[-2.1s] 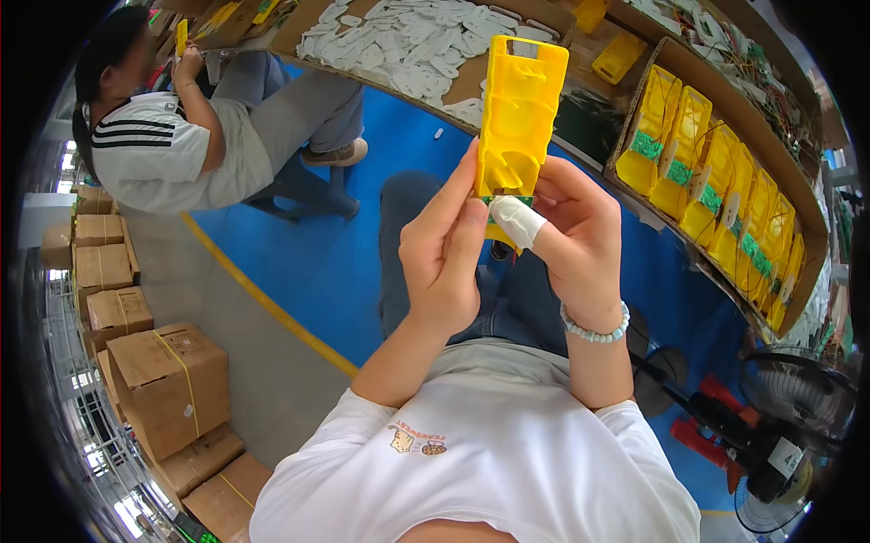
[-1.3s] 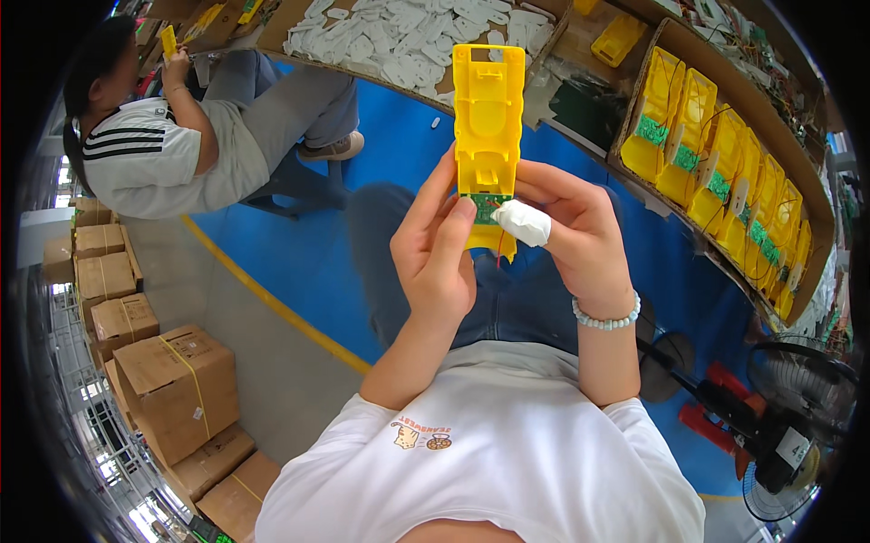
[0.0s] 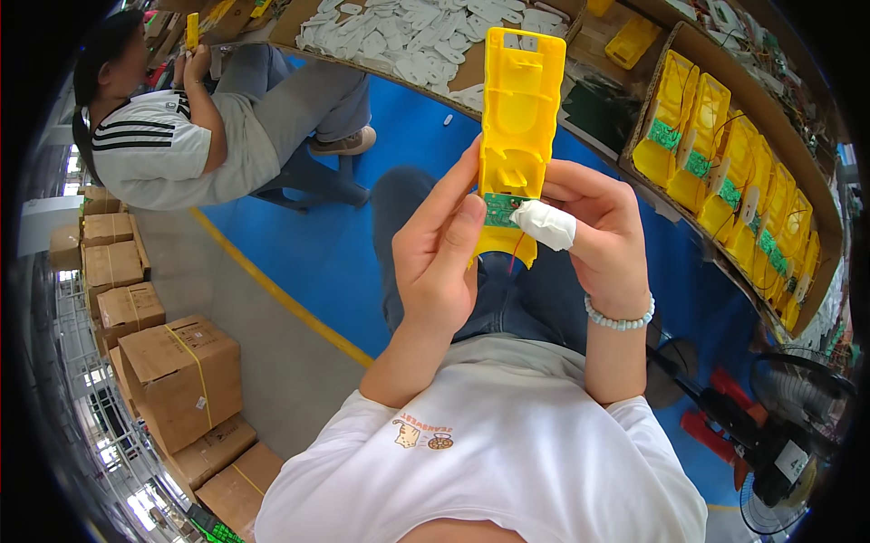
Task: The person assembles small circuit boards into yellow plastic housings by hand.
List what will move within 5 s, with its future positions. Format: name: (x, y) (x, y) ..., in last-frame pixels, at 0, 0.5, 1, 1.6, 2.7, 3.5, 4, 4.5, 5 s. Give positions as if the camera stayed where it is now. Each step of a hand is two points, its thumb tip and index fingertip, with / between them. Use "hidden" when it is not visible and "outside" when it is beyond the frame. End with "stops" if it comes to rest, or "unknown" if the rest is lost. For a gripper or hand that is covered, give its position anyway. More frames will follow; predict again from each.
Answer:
yellow plastic housing: (517, 140) (525, 143) (512, 147) (517, 143) (517, 140) (501, 142) (475, 137) (448, 120) (452, 146)
green circuit board with wires: (504, 210) (513, 213) (500, 220) (502, 213) (499, 216) (482, 223) (468, 211) (461, 183) (470, 192)
left hand: (473, 202)/(475, 143) (483, 211)/(494, 191) (469, 217)/(480, 191) (471, 204)/(477, 173) (477, 215)/(483, 179) (457, 215)/(458, 185) (426, 204)/(427, 176) (425, 181)/(420, 145) (470, 199)/(439, 128)
right hand: (533, 217)/(519, 163) (543, 218)/(527, 167) (535, 217)/(517, 168) (538, 215)/(521, 165) (520, 218)/(511, 158) (501, 223)/(498, 168) (500, 225)/(485, 168) (474, 250)/(468, 213) (547, 223)/(526, 206)

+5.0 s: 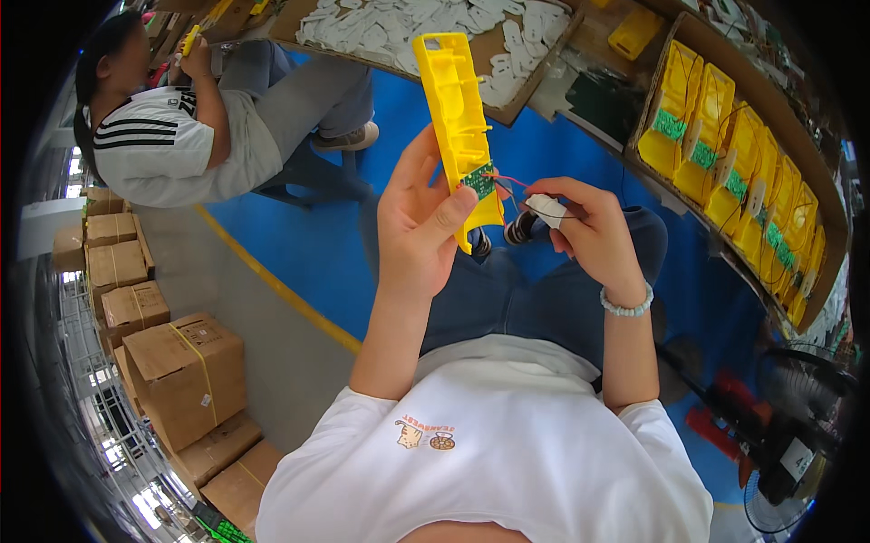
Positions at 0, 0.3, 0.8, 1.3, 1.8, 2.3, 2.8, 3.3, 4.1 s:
yellow plastic housing: (459, 136) (486, 148) (498, 198) (528, 226) (562, 276) (521, 218) (517, 212) (429, 204) (385, 172)
green circuit board with wires: (477, 183) (495, 202) (498, 251) (516, 276) (534, 342) (505, 266) (500, 264) (439, 228) (400, 203)
white oval plastic cover: hidden hidden hidden hidden hidden hidden hidden (489, 53) (455, 25)
left hand: (478, 188)/(446, 119) (495, 211)/(473, 129) (497, 226)/(501, 184) (519, 234)/(528, 212) (515, 273)/(574, 288) (488, 214)/(507, 215) (482, 219)/(495, 206) (404, 198)/(437, 188) (363, 179)/(398, 159)
right hand: (555, 216)/(533, 198) (544, 228)/(524, 205) (586, 189)/(592, 160) (579, 200)/(586, 146) (578, 192)/(570, 172) (558, 221)/(530, 189) (533, 224)/(522, 178) (494, 46)/(486, 34) (465, 22)/outside

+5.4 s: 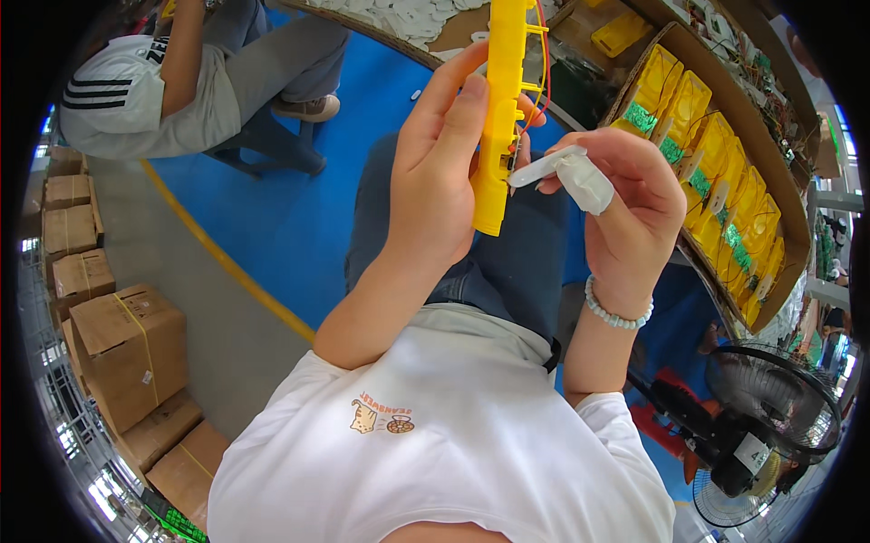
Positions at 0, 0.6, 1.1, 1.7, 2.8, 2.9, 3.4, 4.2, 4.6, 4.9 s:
yellow plastic housing: (502, 109) (508, 124) (491, 118) (493, 122) (431, 97) (430, 93) (597, 93) (767, 260) (776, 248) (769, 243)
green circuit board with wires: (514, 156) hidden hidden hidden (461, 151) (465, 150) (639, 204) (760, 274) stops
white oval plastic cover: (540, 167) (529, 166) (495, 158) (502, 161) (432, 149) (437, 150) (585, 176) hidden hidden hidden
left hand: (468, 76)/(499, 47) (483, 93)/(509, 70) (470, 107)/(484, 88) (467, 115)/(478, 92) (393, 114)/(452, 87) (397, 118)/(450, 86) (471, 144)/(478, 99) (367, 175)/(358, 162) (393, 159)/(389, 148) (355, 171)/(352, 164)
right hand: (575, 176)/(582, 131) (558, 175)/(563, 131) (516, 159)/(516, 126) (522, 153)/(514, 144) (462, 193)/(495, 141) (455, 192)/(491, 139) (578, 197)/(622, 166) (757, 294)/(766, 287) (791, 221)/(795, 214) (780, 260)/(782, 254)

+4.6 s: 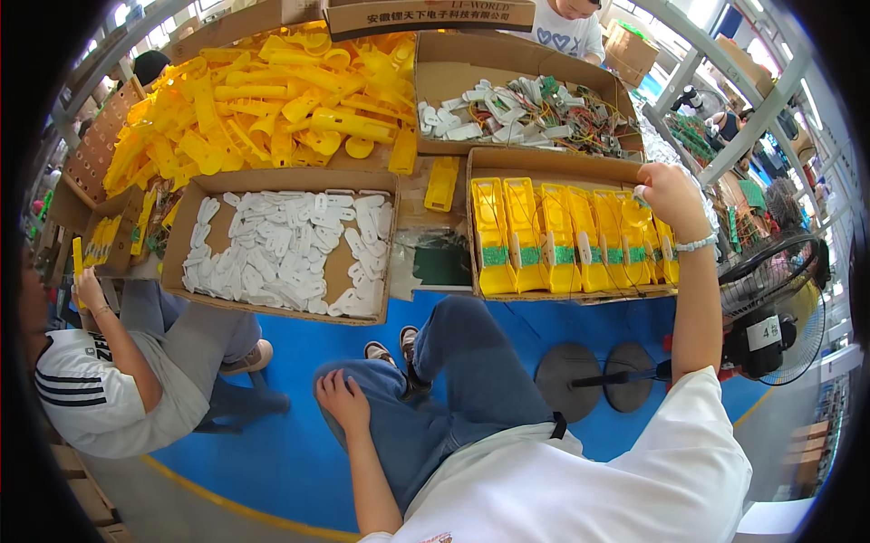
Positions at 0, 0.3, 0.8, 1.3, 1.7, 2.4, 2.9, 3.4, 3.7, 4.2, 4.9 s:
green circuit board with wires: hidden hidden hidden (550, 86) (589, 44) (446, 339) (434, 336) (436, 331) (492, 342) (521, 349) (513, 385)
left hand: (347, 381)/(338, 374) (324, 404)/(318, 399) (322, 400)/(316, 396) (312, 439)/(309, 435) (337, 387)/(333, 375) (439, 353)/(432, 330) (422, 349)/(416, 323) (426, 342)/(418, 316) (351, 258)/(353, 234) (327, 129)/(299, 113) (307, 133)/(287, 129)
right hand: (646, 188)/(645, 178) (660, 218)/(659, 210) (634, 158)/(629, 149) (565, 80)/(557, 73) (614, 51)/(602, 28) (453, 310)/(424, 308) (458, 337)/(443, 324) (460, 333)/(449, 327) (514, 343)/(505, 327) (541, 352)/(534, 335) (535, 382)/(524, 368)

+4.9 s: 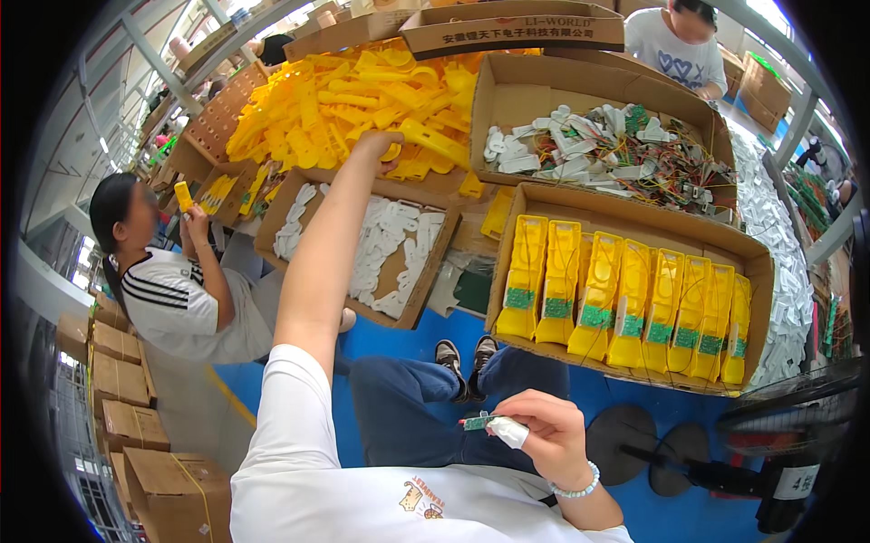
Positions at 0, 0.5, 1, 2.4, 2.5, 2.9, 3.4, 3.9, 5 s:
green circuit board with wires: (477, 422) (449, 355) (371, 350) (387, 358) (386, 360) (387, 360) (388, 368) (389, 379) (395, 390)
yellow plastic housing: (385, 147) (361, 235) (372, 301) (388, 313) (388, 314) (388, 315) (384, 322) (384, 327) (393, 332)
left hand: (405, 142)/(391, 135) (368, 273)/(359, 234) (332, 343)/(353, 299) (370, 350)/(374, 322) (369, 352)/(373, 325) (370, 352)/(373, 323) (367, 360)/(369, 333) (360, 368)/(364, 338) (367, 381)/(370, 352)
right hand: (501, 430)/(496, 412) (473, 364)/(471, 347) (388, 354)/(388, 344) (407, 359)/(406, 345) (404, 360)/(404, 346) (403, 362)/(405, 350) (404, 363)/(405, 343) (407, 376)/(399, 349) (415, 388)/(408, 359)

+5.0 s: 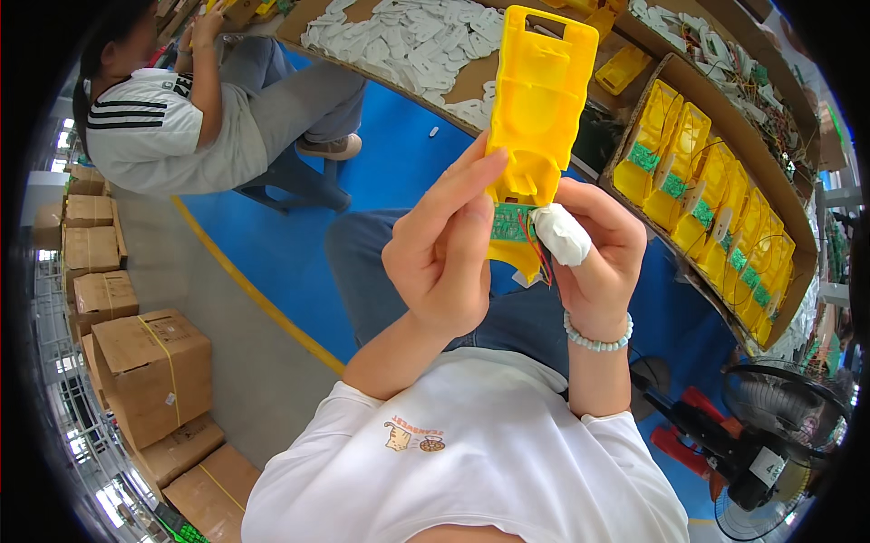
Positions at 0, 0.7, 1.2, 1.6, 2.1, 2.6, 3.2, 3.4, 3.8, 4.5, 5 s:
green circuit board with wires: (513, 223) (492, 222) (489, 198) (454, 173) (484, 264) (492, 295) (499, 354) (477, 329) (479, 332) (453, 310) (475, 288)
yellow plastic housing: (534, 133) (519, 142) (501, 143) (447, 123) (496, 213) (507, 244) (536, 293) (509, 272) (509, 274) (474, 255) (494, 232)
left hand: (467, 201)/(490, 155) (464, 208)/(491, 165) (474, 134)/(497, 98) (407, 111)/(461, 84) (485, 207)/(500, 180) (475, 236)/(514, 217) (502, 304)/(543, 309) (473, 272)/(517, 272) (465, 263)/(520, 277) (446, 266)/(456, 264) (464, 238)/(472, 212)
right hand: (543, 225)/(537, 180) (506, 220)/(504, 160) (511, 198)/(505, 160) (487, 237)/(495, 189) (573, 188)/(576, 171) (557, 205)/(559, 168) (515, 236)/(518, 214) (500, 245)/(488, 231) (534, 216)/(533, 196) (502, 267)/(478, 236) (496, 217)/(489, 185)

